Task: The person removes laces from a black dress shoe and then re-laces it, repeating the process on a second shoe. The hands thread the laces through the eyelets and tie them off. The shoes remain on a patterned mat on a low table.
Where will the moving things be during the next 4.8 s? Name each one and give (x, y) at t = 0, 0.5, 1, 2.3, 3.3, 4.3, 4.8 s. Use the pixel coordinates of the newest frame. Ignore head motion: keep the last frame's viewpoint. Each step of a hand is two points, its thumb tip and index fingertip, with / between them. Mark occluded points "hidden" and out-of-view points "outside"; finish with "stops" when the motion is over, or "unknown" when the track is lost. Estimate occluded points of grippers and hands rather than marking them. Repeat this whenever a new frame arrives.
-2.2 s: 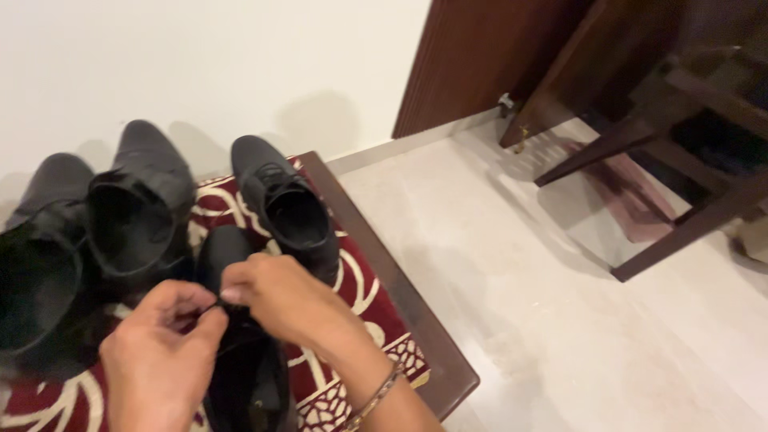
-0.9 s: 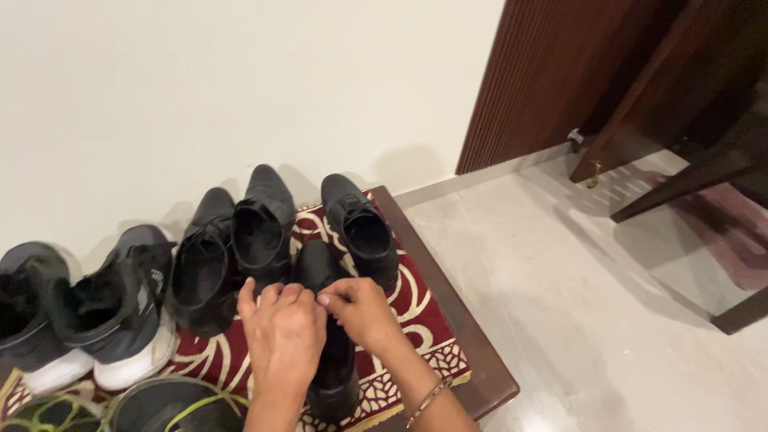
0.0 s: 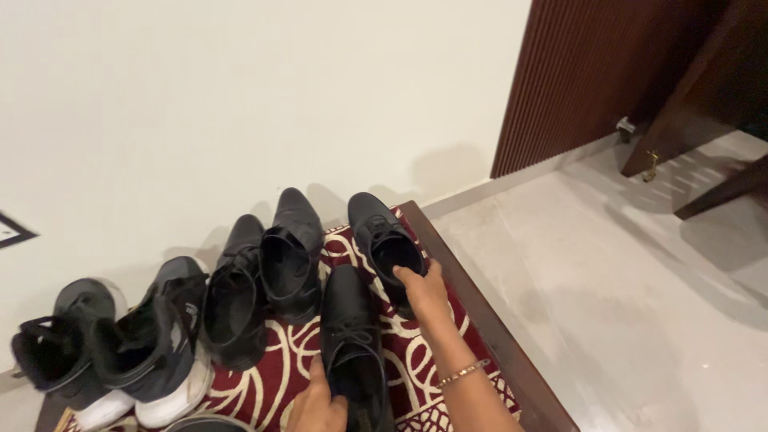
black lace-up dress shoe with rounded toe: (353, 348) (344, 343) (330, 283) stops
black lace-up dress shoe with rounded toe: (388, 248) (408, 277) (384, 266) stops
black pointed leather dress shoe: (292, 254) (292, 254) (292, 254) (292, 254) (251, 364) (311, 375) (306, 375)
left hand: (334, 399)/(308, 352) (327, 375)/(302, 338) (333, 299)/(309, 288) (267, 326)/(264, 300) (279, 422)/(281, 407) (287, 392)/(282, 353) (290, 372)/(287, 363)
right hand: (399, 268)/(428, 258) (441, 311)/(449, 292) (413, 287)/(424, 271) (285, 331)/(293, 289) (264, 367)/(267, 341) (312, 361)/(306, 339) (308, 368)/(297, 343)

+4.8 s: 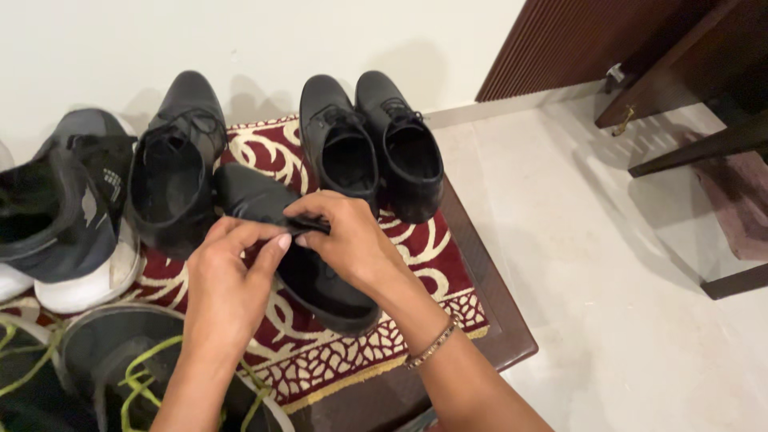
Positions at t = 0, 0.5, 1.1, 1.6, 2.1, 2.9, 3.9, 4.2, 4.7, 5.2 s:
black pointed leather dress shoe: (298, 250) (299, 253) (293, 256) (293, 256) (275, 266) (280, 263) (273, 263) (278, 264) (271, 255) (288, 260)
thin black shoelace: (292, 233) (302, 219) (311, 225) (217, 184) (106, 262) (268, 211) (265, 231) (253, 234) (247, 264) (248, 258)
left hand: (283, 241)/(278, 231) (289, 249)/(281, 233) (242, 220)/(260, 227) outside outside outside (264, 240)/(251, 202) (232, 229)/(242, 226) (225, 235)/(235, 228) (229, 239)/(232, 237)
right hand: (303, 241)/(292, 210) (318, 197)/(310, 177) (360, 160)/(355, 140) (393, 158)/(394, 141) (253, 302)/(247, 227) (339, 197)/(316, 203) (272, 225)/(269, 215) (258, 209)/(279, 211) (258, 254)/(274, 233) (283, 270)/(269, 239)

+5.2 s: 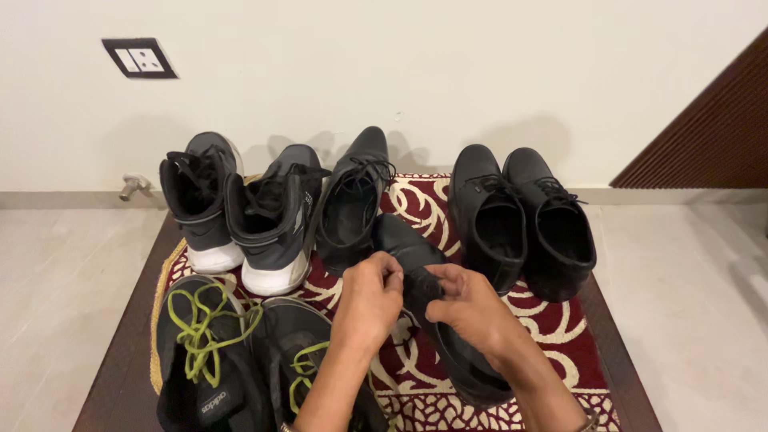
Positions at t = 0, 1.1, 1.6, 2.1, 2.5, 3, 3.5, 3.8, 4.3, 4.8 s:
black pointed leather dress shoe: (437, 305) (430, 307) (439, 311) (446, 313) (446, 313) (446, 313) (444, 312) (451, 313) stops
thin black shoelace: (406, 294) (413, 285) (428, 284) (519, 255) (456, 279) (456, 257) (393, 269) (462, 271) (473, 280) (468, 283)
left hand: (396, 274)/(396, 273) (405, 276)/(405, 272) (444, 302)/(415, 263) (371, 298)/(370, 259) (226, 264)/(200, 250) (458, 264)/(460, 247) (274, 222)/(269, 208) (457, 271)/(457, 264) (467, 285)/(462, 283) (467, 286)/(460, 286)
right hand: (432, 313)/(419, 281) (434, 284)/(419, 279) (442, 284)/(430, 280) (704, 223)/(713, 220) outside (473, 245)/(461, 260) (454, 295)/(457, 282) (480, 270)/(472, 260) stops

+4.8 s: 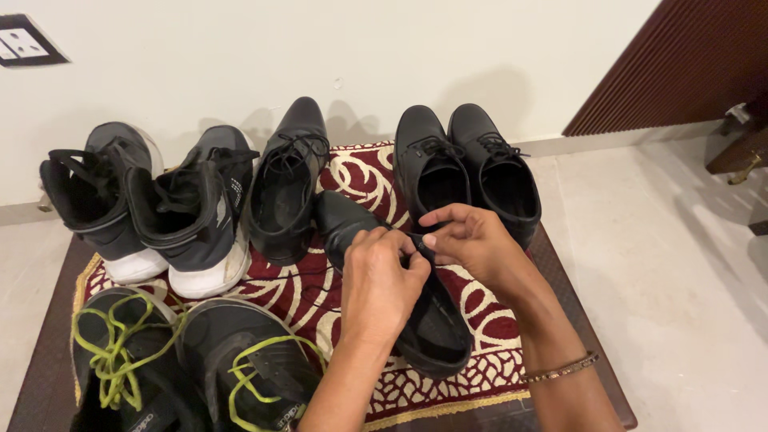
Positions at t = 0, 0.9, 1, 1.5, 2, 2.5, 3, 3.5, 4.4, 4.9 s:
thin black shoelace: (416, 250) (423, 242) (429, 243) (427, 246) (419, 247) (409, 248) (354, 258) (373, 251) (377, 253) (403, 244)
left hand: (414, 254)/(407, 255) (368, 221)/(367, 210) (350, 231)/(345, 218) (353, 278)/(342, 274) (317, 244)/(323, 249) (358, 278)/(356, 284) outside/(32, 220) (255, 211)/(258, 216) (280, 245)/(281, 241) (404, 304)/(358, 261)
right hand: (426, 239)/(422, 225) (492, 189)/(494, 177) (546, 172)/(551, 156) (526, 175)/(527, 164) (500, 182)/(498, 170) (497, 180)/(495, 168) (483, 188)/(480, 180) (503, 191)/(498, 181) (458, 189)/(453, 193) (422, 230)/(427, 232)

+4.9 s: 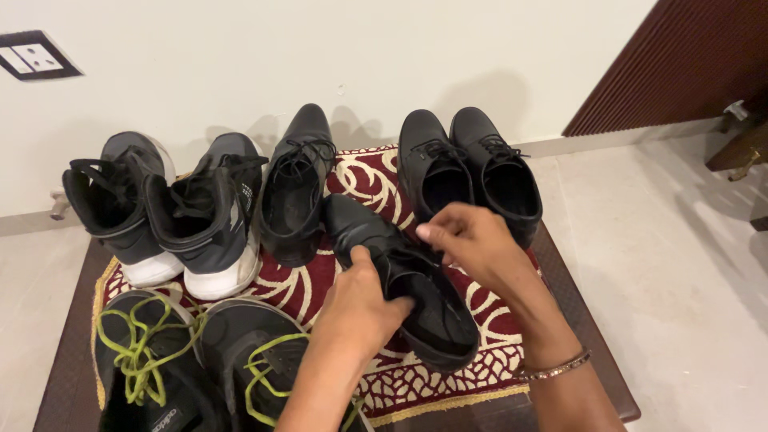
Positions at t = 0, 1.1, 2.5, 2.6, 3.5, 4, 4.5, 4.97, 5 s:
black pointed leather dress shoe: (403, 283) (338, 278) (316, 289) (316, 289) (316, 292) (308, 260) (314, 277) stops
thin black shoelace: (406, 246) (375, 233) (400, 197) (397, 195) (423, 223) (364, 238) (364, 266) (362, 273) (362, 275)
left hand: (407, 303)/(362, 262) (290, 238)/(305, 217) (316, 214)/(315, 209) (309, 211)/(309, 206) (345, 286)/(344, 253) (330, 252)/(325, 244) (338, 266)/(339, 242) (346, 267)/(344, 253) (347, 267)/(345, 254)
right hand: (423, 231)/(428, 234) (410, 212)/(402, 228) (532, 181)/(521, 196) (524, 180)/(518, 200) (486, 185)/(480, 169) (376, 239)/(371, 241) (368, 265)/(367, 265) (365, 274)/(370, 274) (364, 275)/(370, 274)

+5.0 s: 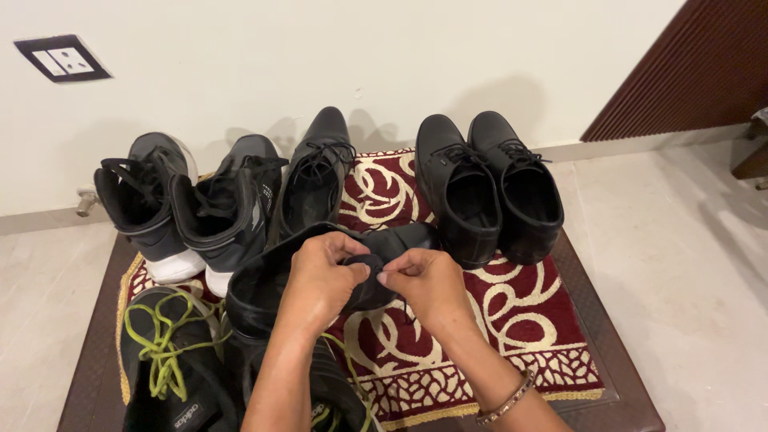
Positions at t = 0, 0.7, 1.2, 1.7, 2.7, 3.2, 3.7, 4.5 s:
thin black shoelace: (380, 276) (380, 285) (381, 272) (373, 276) (342, 250) (312, 255) (280, 253) (342, 242)
left hand: (366, 267)/(365, 255) (360, 242)/(373, 259) (362, 256)/(374, 262) (367, 277)/(374, 270) (288, 217)/(300, 220) (214, 202)/(221, 211) (112, 216)/(119, 225) (329, 190)/(343, 199)
right hand: (383, 276)/(389, 275) (382, 279)/(383, 289) (388, 274)/(392, 276) (378, 293)/(386, 275) (467, 207)/(471, 214) (411, 263)/(414, 257) (403, 269)/(406, 216) (333, 300)/(339, 248)

